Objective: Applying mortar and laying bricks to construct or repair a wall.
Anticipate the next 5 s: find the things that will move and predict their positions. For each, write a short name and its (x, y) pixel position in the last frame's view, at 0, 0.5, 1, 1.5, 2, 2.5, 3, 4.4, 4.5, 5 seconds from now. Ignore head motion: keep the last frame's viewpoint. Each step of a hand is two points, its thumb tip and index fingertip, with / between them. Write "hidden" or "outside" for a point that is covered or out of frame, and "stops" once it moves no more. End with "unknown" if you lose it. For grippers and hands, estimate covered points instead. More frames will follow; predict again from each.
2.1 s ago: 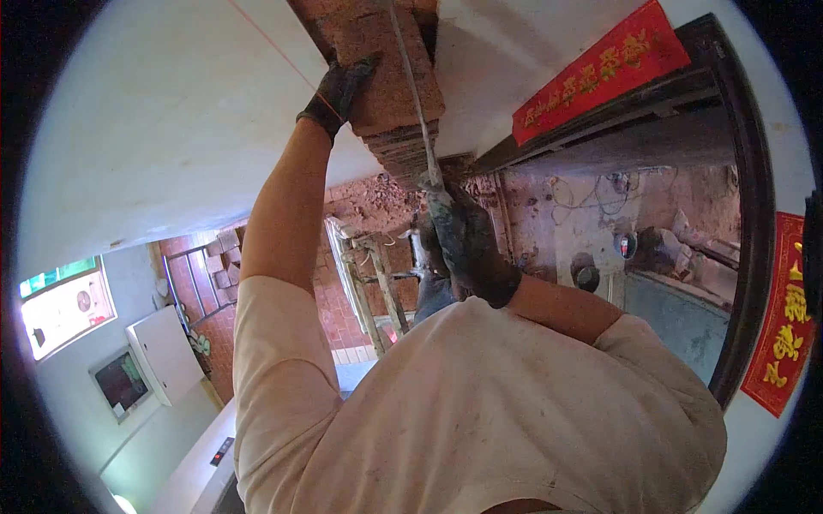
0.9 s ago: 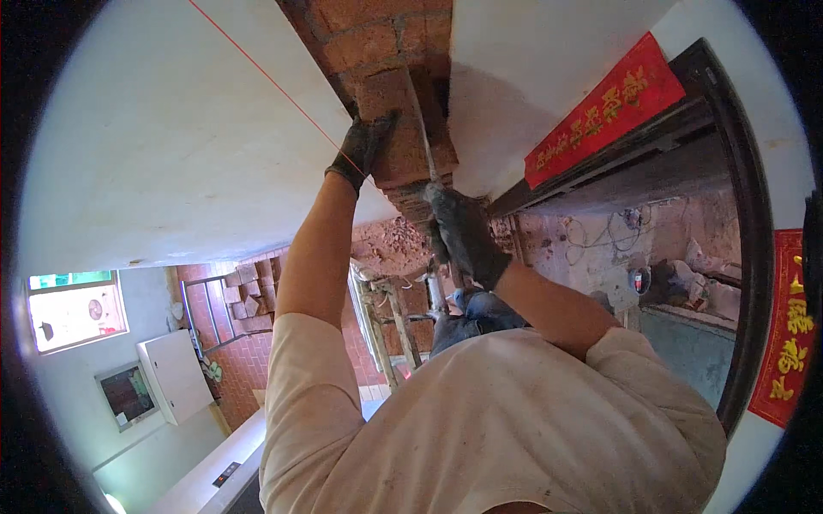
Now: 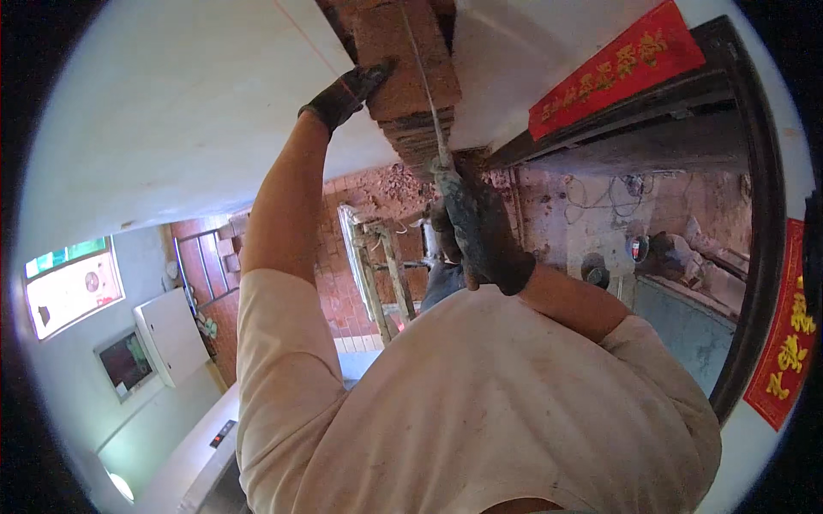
metal bricklaying trowel: (437, 132) (434, 156) (436, 149) (488, 164) (483, 133) (476, 14) (367, 192) (371, 161) (369, 158) (346, 158)
left hand: (386, 74)/(387, 70) (383, 83)/(387, 76) (380, 80)/(387, 70) (327, 137)/(336, 136) (346, 317)/(356, 319) (347, 295)/(353, 298) (401, 326)/(388, 322) (398, 328)/(392, 324) (397, 328)/(392, 324) (400, 330)/(386, 321)
right hand: (444, 182)/(437, 196) (444, 198)/(434, 208) (448, 201)/(435, 202) (564, 198)/(554, 177) (560, 151)/(540, 130) (534, 42)/(527, 37) (424, 240)/(435, 245) (372, 180)/(372, 185) (371, 181)/(372, 185) (354, 161)/(346, 157)

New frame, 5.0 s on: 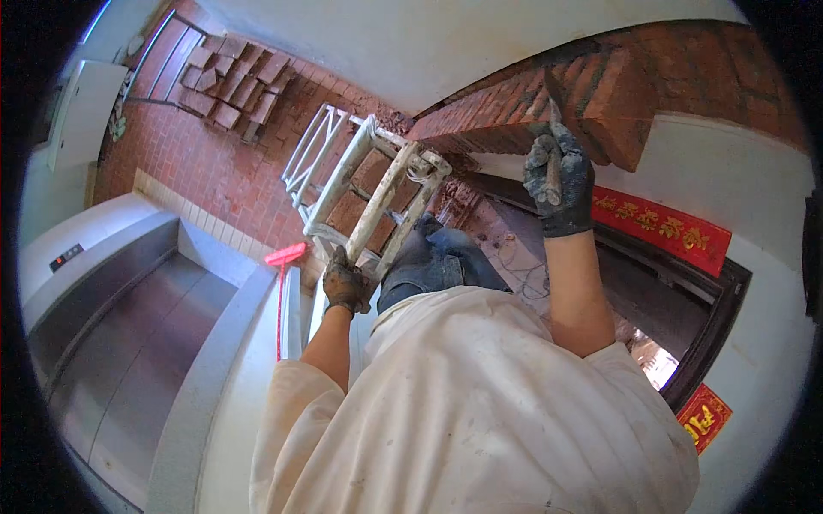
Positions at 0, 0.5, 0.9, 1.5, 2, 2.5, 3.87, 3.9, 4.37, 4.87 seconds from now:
metal bricklaying trowel: (554, 116) (510, 121) (526, 115) (566, 122) (653, 212) (660, 112) (648, 167) (646, 166) (645, 175) (634, 173)
left hand: (355, 270)/(343, 251) (358, 272)/(344, 254) (358, 271)/(343, 252) (348, 270)/(339, 256) (433, 104)/(436, 92) (621, 44)/(607, 48) (628, 70)/(622, 60) (628, 74)/(623, 61) (611, 92)/(605, 79) (614, 83)/(603, 81)
right hand: (562, 126)/(553, 114) (499, 142)/(493, 147) (505, 138)/(498, 139) (541, 209)/(547, 208) (636, 288)/(637, 273) (668, 162)/(667, 162) (631, 205)/(641, 182) (626, 204)/(636, 181) (628, 204)/(632, 179) (618, 205)/(626, 181)

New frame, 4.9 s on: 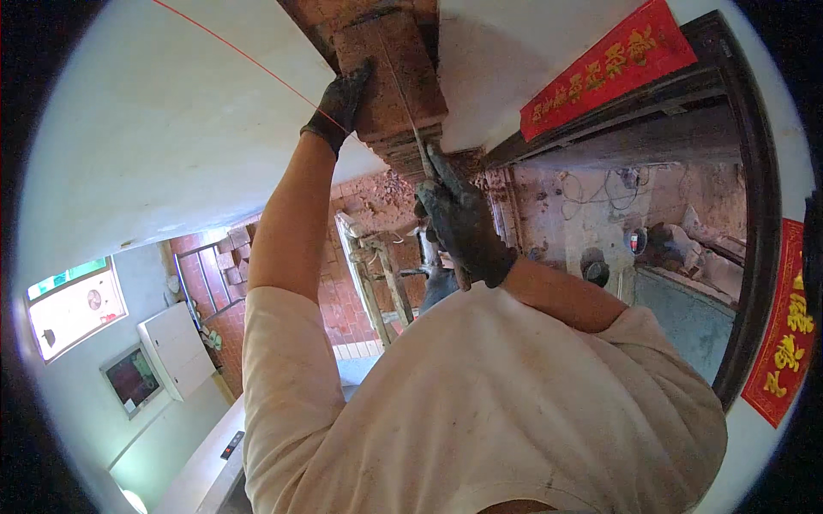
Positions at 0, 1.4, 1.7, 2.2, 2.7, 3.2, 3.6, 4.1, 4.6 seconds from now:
metal bricklaying trowel: (418, 139) (501, 125) (503, 47) (439, 9) (442, 7) (588, 66) (490, 239) (382, 263) hidden
left hand: (365, 68)/(373, 67) (360, 73)/(360, 76) (304, 145)/(314, 138) (369, 306)/(371, 308) (401, 309)/(393, 304) (417, 297)/(411, 299) (417, 299)/(411, 298) (417, 302)/(408, 299) (412, 299)/(397, 297)
right hand: (424, 191)/(428, 148) (513, 138)/(497, 141) (544, 113)/(507, 101) (515, 39)/(491, 16) (515, 10)/outside (604, 112)/(600, 99) (524, 240)/(520, 235) (428, 264)/(425, 257) (384, 268)/(373, 257)

